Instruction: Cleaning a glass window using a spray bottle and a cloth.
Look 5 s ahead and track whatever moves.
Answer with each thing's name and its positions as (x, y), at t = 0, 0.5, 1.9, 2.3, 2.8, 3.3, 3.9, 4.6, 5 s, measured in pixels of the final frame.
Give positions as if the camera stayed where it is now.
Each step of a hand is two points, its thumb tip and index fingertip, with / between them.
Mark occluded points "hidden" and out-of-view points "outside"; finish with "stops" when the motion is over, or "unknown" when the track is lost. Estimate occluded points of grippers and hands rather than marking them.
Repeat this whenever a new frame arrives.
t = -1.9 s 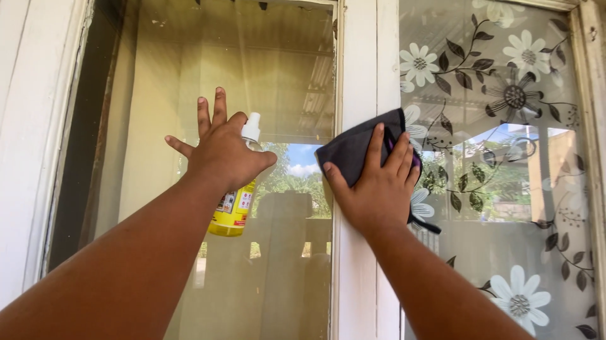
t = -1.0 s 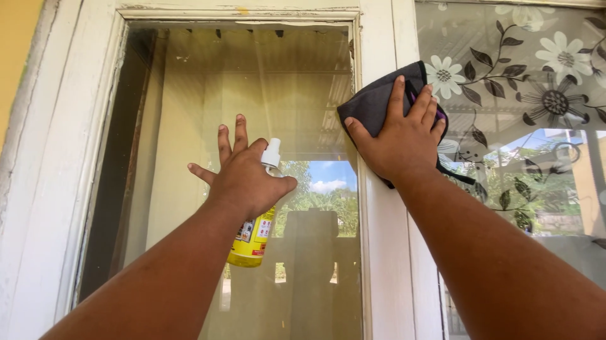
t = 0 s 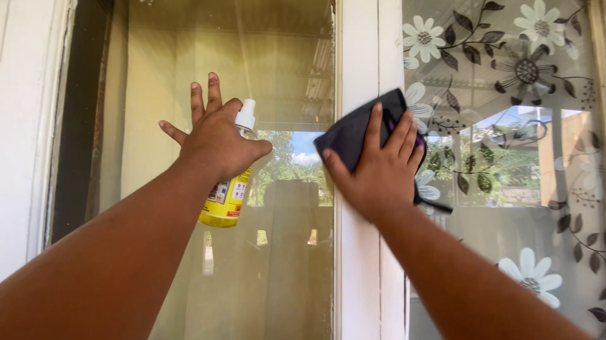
yellow spray bottle with white nozzle: (232, 168) (227, 173) (221, 200) (218, 193) (215, 196) (219, 202) (212, 197) (205, 215) (201, 300)
dark gray cleaning cloth with loop: (372, 146) (368, 127) (371, 119) (372, 168) (374, 201) (371, 121) (372, 213) (375, 161) (474, 233)
left hand: (267, 153)/(245, 115) (261, 159)/(241, 120) (257, 187)/(233, 140) (255, 183)/(232, 135) (252, 184)/(231, 138) (254, 188)/(233, 142) (250, 188)/(230, 149) (246, 201)/(222, 153) (240, 260)/(207, 205)
right hand: (328, 152)/(383, 104) (324, 134)/(380, 86) (330, 125)/(383, 81) (328, 178)/(383, 130) (328, 206)/(387, 159) (331, 123)/(382, 77) (325, 224)/(383, 173) (331, 158)/(384, 117) (441, 237)/(470, 198)

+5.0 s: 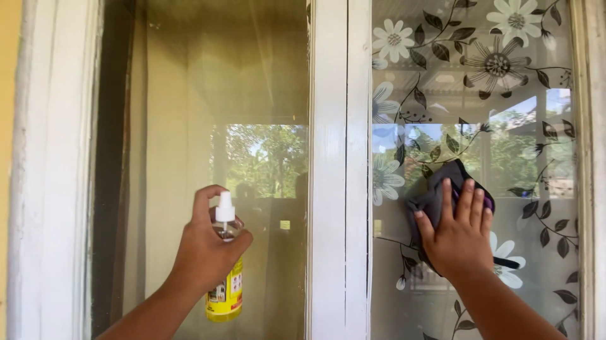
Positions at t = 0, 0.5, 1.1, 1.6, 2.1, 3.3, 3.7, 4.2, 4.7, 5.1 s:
yellow spray bottle with white nozzle: (224, 259) (277, 310) outside (266, 251) (253, 252) (247, 258) stops
dark gray cleaning cloth with loop: (450, 210) (451, 210) (451, 211) (432, 226) (359, 267) (362, 208) (361, 269) (358, 253) (363, 203) (360, 212)
left hand: (250, 232)/(225, 192) (310, 285)/(312, 240) (315, 339)/(320, 294) (293, 231)/(277, 205) (276, 241)/(268, 219) (271, 249)/(259, 225) stops
right hand: (421, 213)/(450, 179) (421, 216)/(451, 182) (421, 216)/(450, 181) (417, 217)/(438, 188) (336, 299)/(335, 250) (339, 245)/(334, 194) (364, 314)/(334, 272) (341, 298)/(321, 249) (337, 245)/(338, 185) (342, 251)/(326, 200)

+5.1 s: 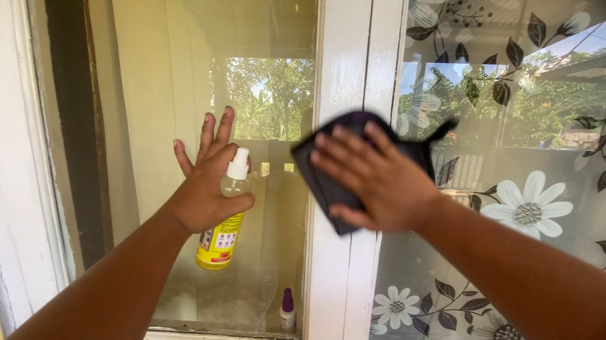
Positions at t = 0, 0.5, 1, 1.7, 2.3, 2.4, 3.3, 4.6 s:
dark gray cleaning cloth with loop: (355, 170) (342, 217) (354, 195) (361, 198) (364, 144) (348, 183) (359, 158) (365, 180)
right hand: (330, 210)/(317, 153) (323, 251)/(302, 207) (324, 225)/(324, 170) (326, 217)/(335, 162) (324, 168)/(332, 109) (317, 206)/(317, 150) (330, 189)/(322, 135) (344, 217)/(327, 171)

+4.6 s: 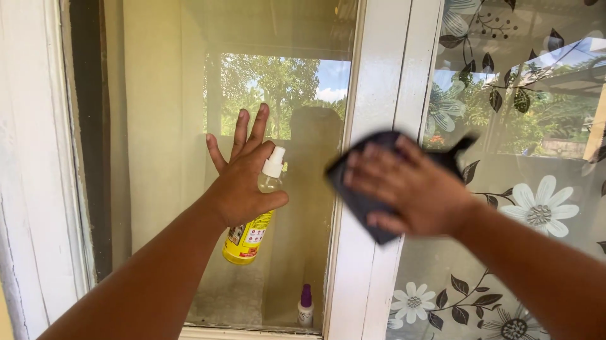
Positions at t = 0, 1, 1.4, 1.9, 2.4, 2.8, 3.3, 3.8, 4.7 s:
dark gray cleaning cloth with loop: (388, 184) (370, 213) (405, 136) (419, 143) (389, 221) (387, 188) (419, 115) (413, 151) (396, 189)
right hand: (368, 219)/(351, 174) (348, 240)/(337, 194) (363, 155)/(377, 101) (388, 170)/(391, 115) (373, 257)/(349, 219) (355, 220)/(347, 170) (376, 139)/(379, 85) (386, 182)/(374, 134) (365, 223)/(358, 172)

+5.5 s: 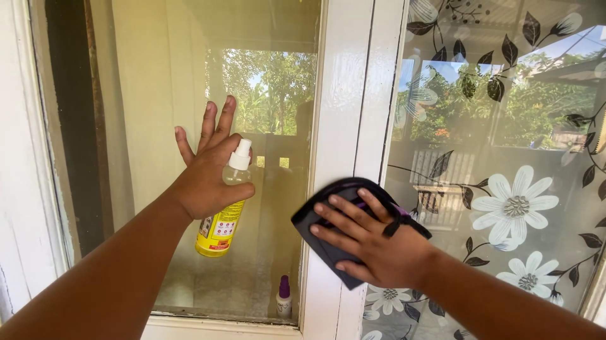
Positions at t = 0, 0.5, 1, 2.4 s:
dark gray cleaning cloth with loop: (354, 229) (361, 169) (394, 115) (359, 142)
right hand: (339, 262)/(317, 220) (322, 197)/(321, 142) (345, 135)/(364, 77) (321, 154)/(344, 103)

